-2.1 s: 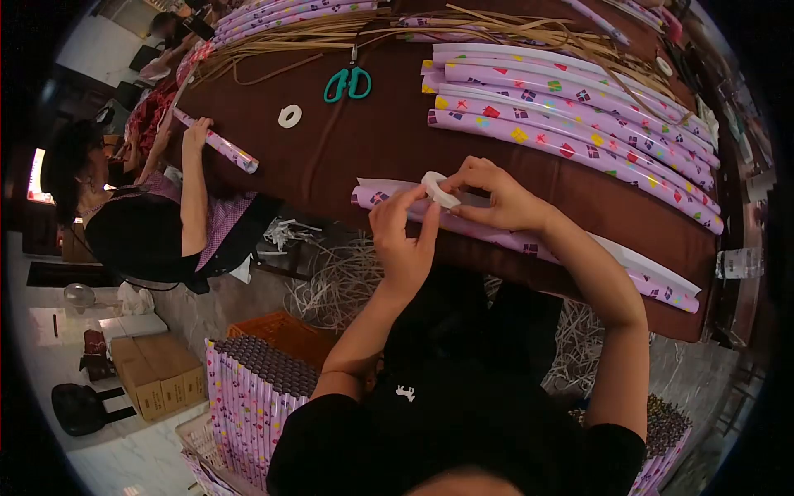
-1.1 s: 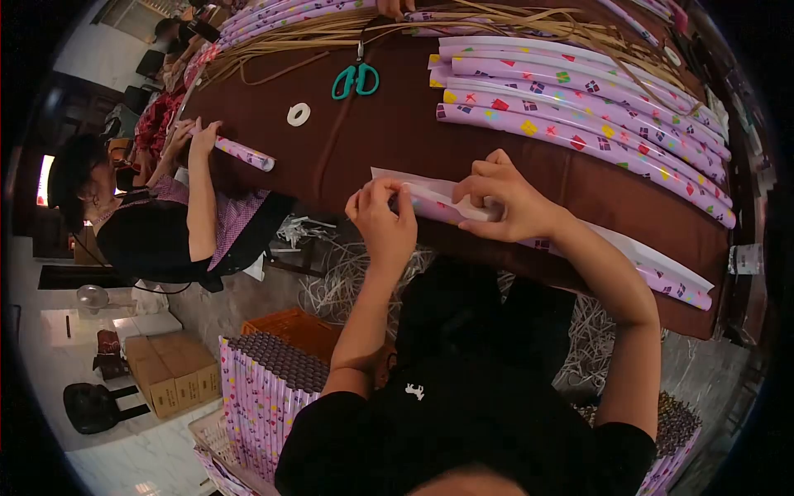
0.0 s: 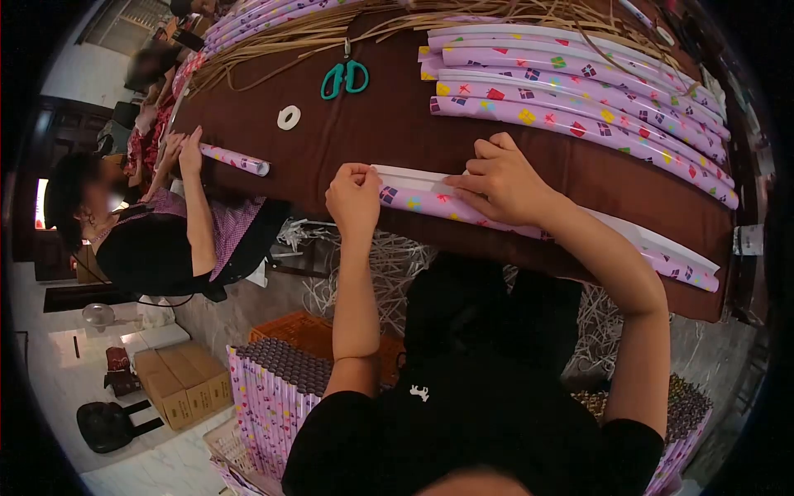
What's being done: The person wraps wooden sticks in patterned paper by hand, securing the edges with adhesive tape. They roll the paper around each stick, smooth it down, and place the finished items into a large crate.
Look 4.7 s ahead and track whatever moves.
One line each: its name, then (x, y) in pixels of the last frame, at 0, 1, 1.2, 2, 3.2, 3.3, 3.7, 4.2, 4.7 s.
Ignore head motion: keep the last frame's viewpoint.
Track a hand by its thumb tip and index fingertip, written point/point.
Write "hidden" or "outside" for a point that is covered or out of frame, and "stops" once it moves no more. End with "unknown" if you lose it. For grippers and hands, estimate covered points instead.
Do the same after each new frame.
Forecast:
purple patterned paper roll with open white flap: (526, 229) (525, 230) (531, 231) (528, 228) (551, 232) (553, 232) (558, 232) (581, 236) (594, 244)
white roll of adhesive tape: hidden hidden hidden hidden (616, 219) (614, 218) (609, 217) (606, 216) (681, 249)
left hand: (370, 168)/(368, 174) (370, 168)/(365, 171) (371, 168)/(365, 170) (366, 170)/(351, 160) (445, 192)/(443, 179) (446, 193)/(444, 179) (447, 194)/(443, 181) (576, 241)/(571, 220) (586, 240)/(584, 217)
right hand: (462, 196)/(455, 183) (463, 197)/(468, 192) (464, 197)/(470, 192) (461, 193)/(459, 188) (597, 215)/(615, 200) (596, 213)/(614, 197) (593, 213)/(607, 197) (590, 214)/(605, 196) (662, 244)/(678, 229)

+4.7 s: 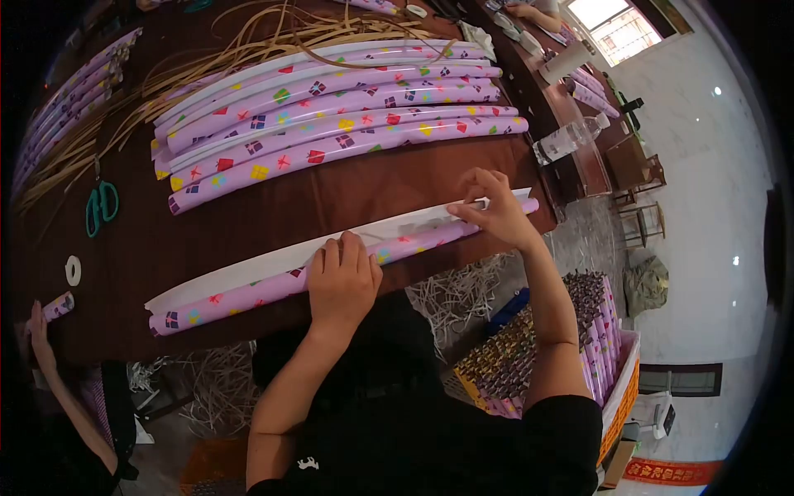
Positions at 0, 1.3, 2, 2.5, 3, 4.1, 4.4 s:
purple patterned paper roll with open white flap: (382, 250) (368, 255) (377, 251) (373, 252) (373, 251) (351, 251) (341, 247)
left hand: (368, 258)/(354, 239) (465, 231)/(448, 217) (473, 226)/(463, 213) (471, 227)/(463, 215) (480, 226)/(466, 219) (503, 193)/(499, 189) (513, 190)/(507, 182)
right hand: (450, 215)/(462, 191) (460, 204)/(475, 182) (525, 198)/(536, 184) (517, 193)/(531, 183) (513, 192)/(527, 178) (531, 193)/(541, 185) (530, 192)/(534, 182)

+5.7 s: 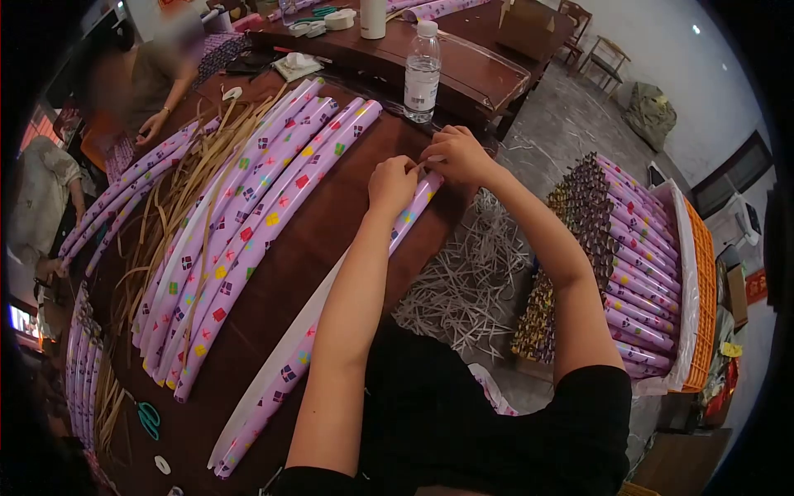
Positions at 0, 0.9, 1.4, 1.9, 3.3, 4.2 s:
right hand: (432, 167)/(426, 162) (430, 169)/(432, 164) (430, 168)/(433, 166) (433, 164)/(429, 160) (427, 166)/(429, 162) (422, 151)/(426, 143)

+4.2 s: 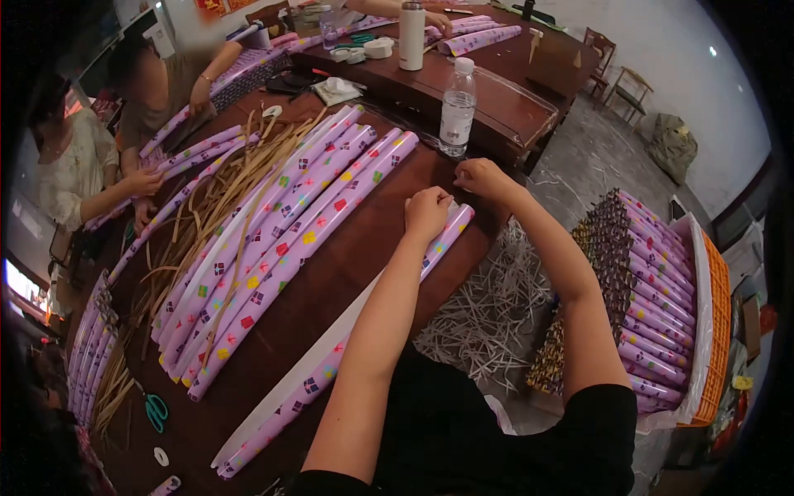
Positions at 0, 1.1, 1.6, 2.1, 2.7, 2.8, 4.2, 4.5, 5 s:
purple patterned paper roll with open white flap: (337, 353) (334, 358) (324, 369) (314, 379) (315, 374) (323, 371) (330, 358) (321, 364) (313, 377)
left hand: (450, 198)/(445, 199) (404, 161)/(416, 165) (397, 336)/(374, 314) (297, 419)/(270, 408) (293, 420)/(270, 410) (294, 421)/(272, 410) (278, 430)/(264, 421) (282, 430)/(257, 420) (277, 430)/(252, 428)
right hand: (455, 184)/(459, 177) (436, 272)/(423, 251) (436, 271)/(425, 251) (434, 272)/(423, 249) (331, 317)/(314, 287) (258, 400)/(235, 374) (226, 457)/(221, 460) stops

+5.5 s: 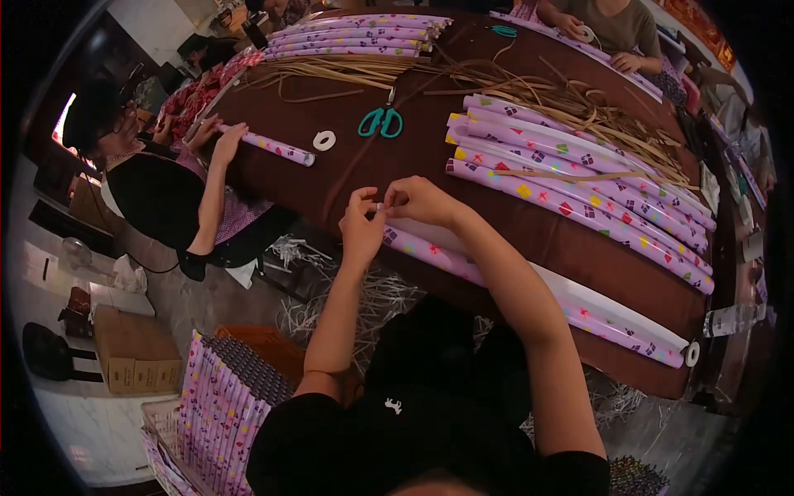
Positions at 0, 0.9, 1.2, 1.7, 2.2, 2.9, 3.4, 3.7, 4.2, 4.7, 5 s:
purple patterned paper roll with open white flap: (536, 288) (532, 285) (532, 286) (530, 286) (529, 284) (528, 283) (537, 286) (546, 292) (530, 285) (549, 301) (565, 309)
left hand: (379, 208)/(371, 193) (377, 216)/(365, 186) (378, 216)/(363, 186) (376, 214)/(360, 184) (378, 216)/(359, 183) (378, 215)/(356, 182) (371, 214)/(355, 181) (375, 216)/(354, 184) (379, 216)/(363, 185) (452, 277)/(452, 262) (469, 286)/(479, 267)

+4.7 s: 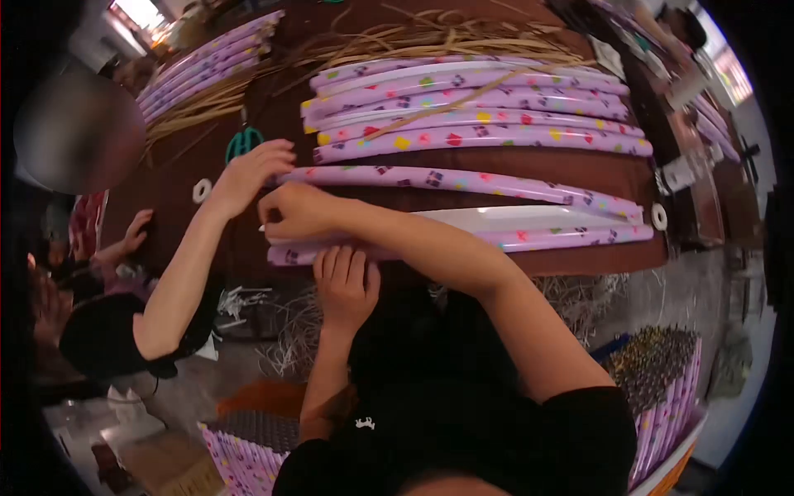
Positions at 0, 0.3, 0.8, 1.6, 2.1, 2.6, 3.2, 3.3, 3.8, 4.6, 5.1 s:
purple patterned paper roll with open white flap: (478, 239) (501, 237) (487, 239) (485, 240) (485, 242) (488, 241) stops
stick wrapped in purple patterned paper: (465, 181) (465, 181) (465, 181) (468, 180) (465, 167) stops
white tape backing strip: (263, 228) (263, 227) (553, 189) (565, 235) (566, 240) (678, 215) (674, 269) (667, 280) hidden hidden hidden
left hand: (368, 263)/(360, 250) (390, 263)/(388, 241) (393, 257)/(392, 236) stops
right hand: (269, 233)/(272, 225) (267, 229)/(269, 222) (569, 66)/(559, 62) (593, 214)/(584, 193) (574, 195)/(584, 184) (706, 213)/(701, 218) (679, 257)/(683, 270) (672, 249)/(681, 256) (644, 213)/(644, 206) (646, 212)/(645, 210) (647, 221)/(643, 210)

